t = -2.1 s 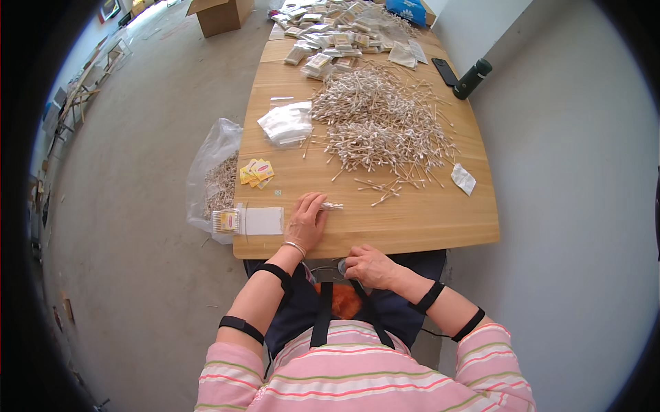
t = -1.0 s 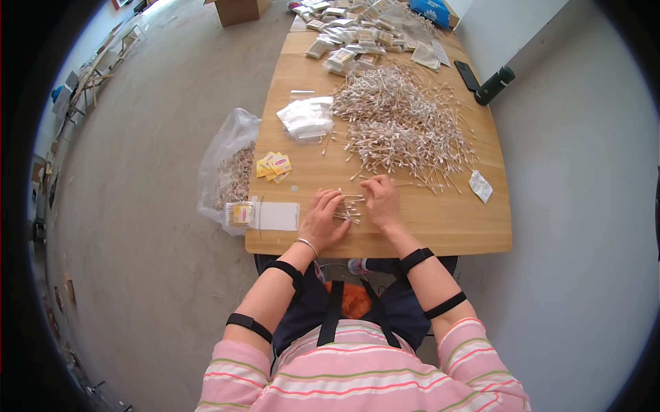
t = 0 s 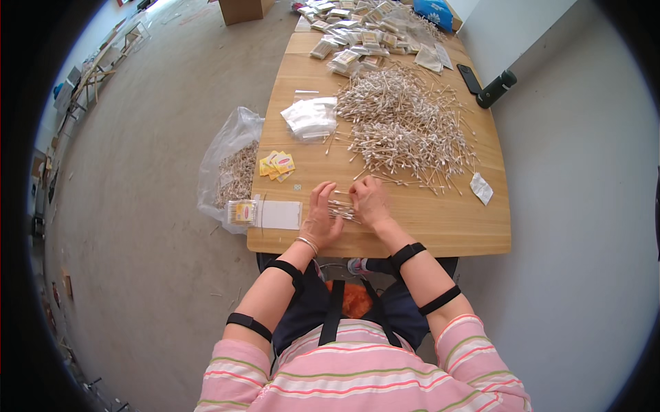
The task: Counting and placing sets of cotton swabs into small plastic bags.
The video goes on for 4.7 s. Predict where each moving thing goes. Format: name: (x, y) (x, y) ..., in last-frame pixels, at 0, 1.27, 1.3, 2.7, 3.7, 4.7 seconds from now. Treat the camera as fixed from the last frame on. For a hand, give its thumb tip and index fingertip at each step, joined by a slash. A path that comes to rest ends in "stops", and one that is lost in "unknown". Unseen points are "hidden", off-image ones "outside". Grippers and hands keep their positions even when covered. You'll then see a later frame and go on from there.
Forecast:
left hand: (341, 214)/(335, 184) (336, 224)/(332, 198) (336, 223)/(331, 197) unknown
right hand: (352, 196)/(353, 191) (354, 206)/(356, 204) (354, 206)/(356, 204) (359, 197)/(358, 194) (343, 202)/(342, 183) (352, 204)/(351, 180)

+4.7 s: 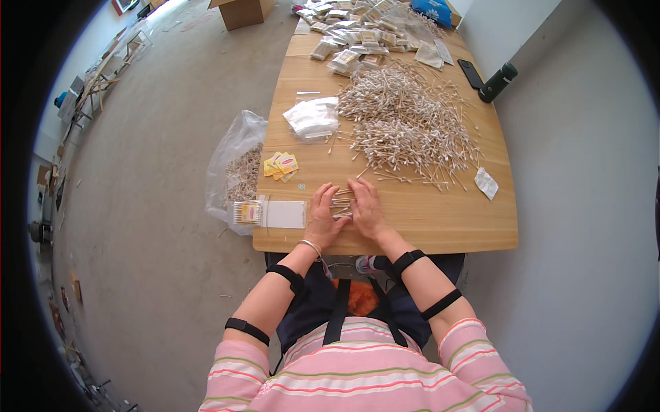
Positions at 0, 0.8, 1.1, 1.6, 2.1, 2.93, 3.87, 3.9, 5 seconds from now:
left hand: (347, 217)/(336, 187) (316, 197)/(322, 186) (315, 195)/(323, 186) (313, 190)/(321, 181) (319, 191)/(327, 180) (314, 188)/(327, 178) (315, 190)/(326, 180) (316, 190)/(327, 180) (341, 254)/(337, 223)
right hand: (356, 202)/(355, 178) (338, 235)/(343, 203) (335, 256)/(343, 218) (349, 215)/(358, 186) (354, 198)/(361, 179) (327, 234)/(343, 196) (338, 227)/(353, 196) (336, 228)/(352, 196) (333, 231)/(351, 195)

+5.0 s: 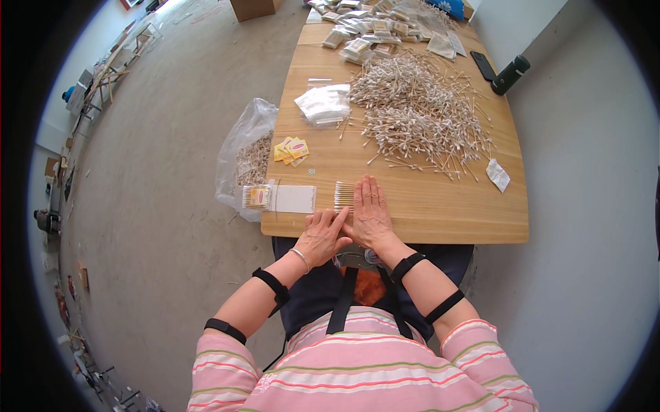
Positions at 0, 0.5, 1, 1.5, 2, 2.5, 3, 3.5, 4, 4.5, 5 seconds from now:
bunch of cotton swabs: (349, 198) (348, 196) (349, 197) (349, 199) (349, 200) (350, 198) (349, 201) (346, 203) (329, 205) (305, 199) (308, 200)
left hand: (349, 241)/(346, 209) (351, 236)/(346, 204) (352, 230)/(345, 199) (352, 223)/(344, 195) (351, 217)/(342, 188) (349, 213)/(342, 187) (340, 190)/(336, 177) (327, 188)/(330, 176) (313, 186)/(321, 175) (286, 180)/(297, 172) (292, 188)/(300, 179)

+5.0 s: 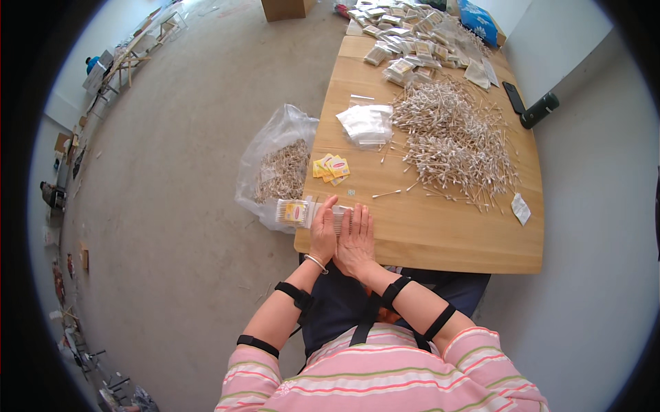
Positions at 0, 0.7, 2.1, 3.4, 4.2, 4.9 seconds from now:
bunch of cotton swabs: (341, 219) (332, 215) (330, 217) (333, 218) (329, 218) (319, 216)
left hand: (329, 207)/(334, 197) (320, 201)/(327, 192) (312, 198)/(324, 189) (313, 199)/(326, 190) (311, 201)/(323, 192) (285, 195)/(292, 195)
right hand: (331, 239)/(349, 209) (327, 235)/(338, 204) (327, 234)/(337, 202) (329, 235)/(345, 202) (324, 239)/(338, 205) unknown

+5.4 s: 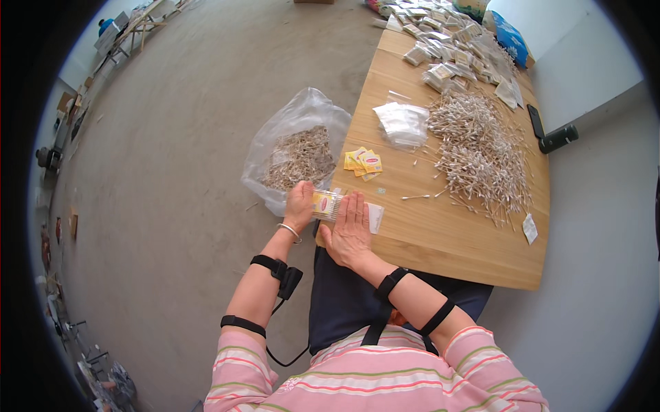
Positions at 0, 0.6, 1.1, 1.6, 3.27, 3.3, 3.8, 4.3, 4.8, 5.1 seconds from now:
left hand: (311, 182)/(312, 192) (302, 180)/(316, 177) (308, 183)/(320, 178) (311, 187)/(304, 178) (410, 224)/(409, 220) (410, 224)/(409, 220) (406, 216)/(410, 199) (406, 217)/(411, 215) stops
right hand: (322, 229)/(347, 196) (342, 201)/(359, 178) (323, 198)/(338, 173) (412, 196)/(412, 181) (423, 213)/(423, 201) (424, 214)/(424, 202) (430, 209)/(433, 199) (432, 194)/(437, 190) (424, 208)/(428, 201) (446, 196)/(449, 191)

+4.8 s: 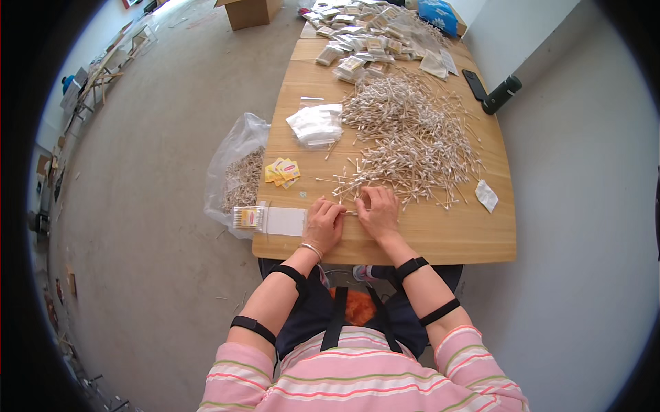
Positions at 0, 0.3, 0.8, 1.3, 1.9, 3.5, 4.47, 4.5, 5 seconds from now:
left hand: (340, 213)/(344, 209) (342, 215)/(345, 214) (342, 215)/(344, 208) (341, 210)/(342, 205) (343, 214)/(344, 212) (343, 211)/(344, 201) (343, 211)/(343, 201) (342, 211)/(343, 202) (333, 208)/(333, 192)
right hand: (357, 202)/(360, 193) (382, 184)/(384, 178) (358, 201)/(359, 196) (366, 205)/(363, 202) (376, 192)/(373, 187) (364, 207)/(364, 202) (357, 207)/(360, 206) (358, 207)/(360, 205) (351, 209)/(354, 206)

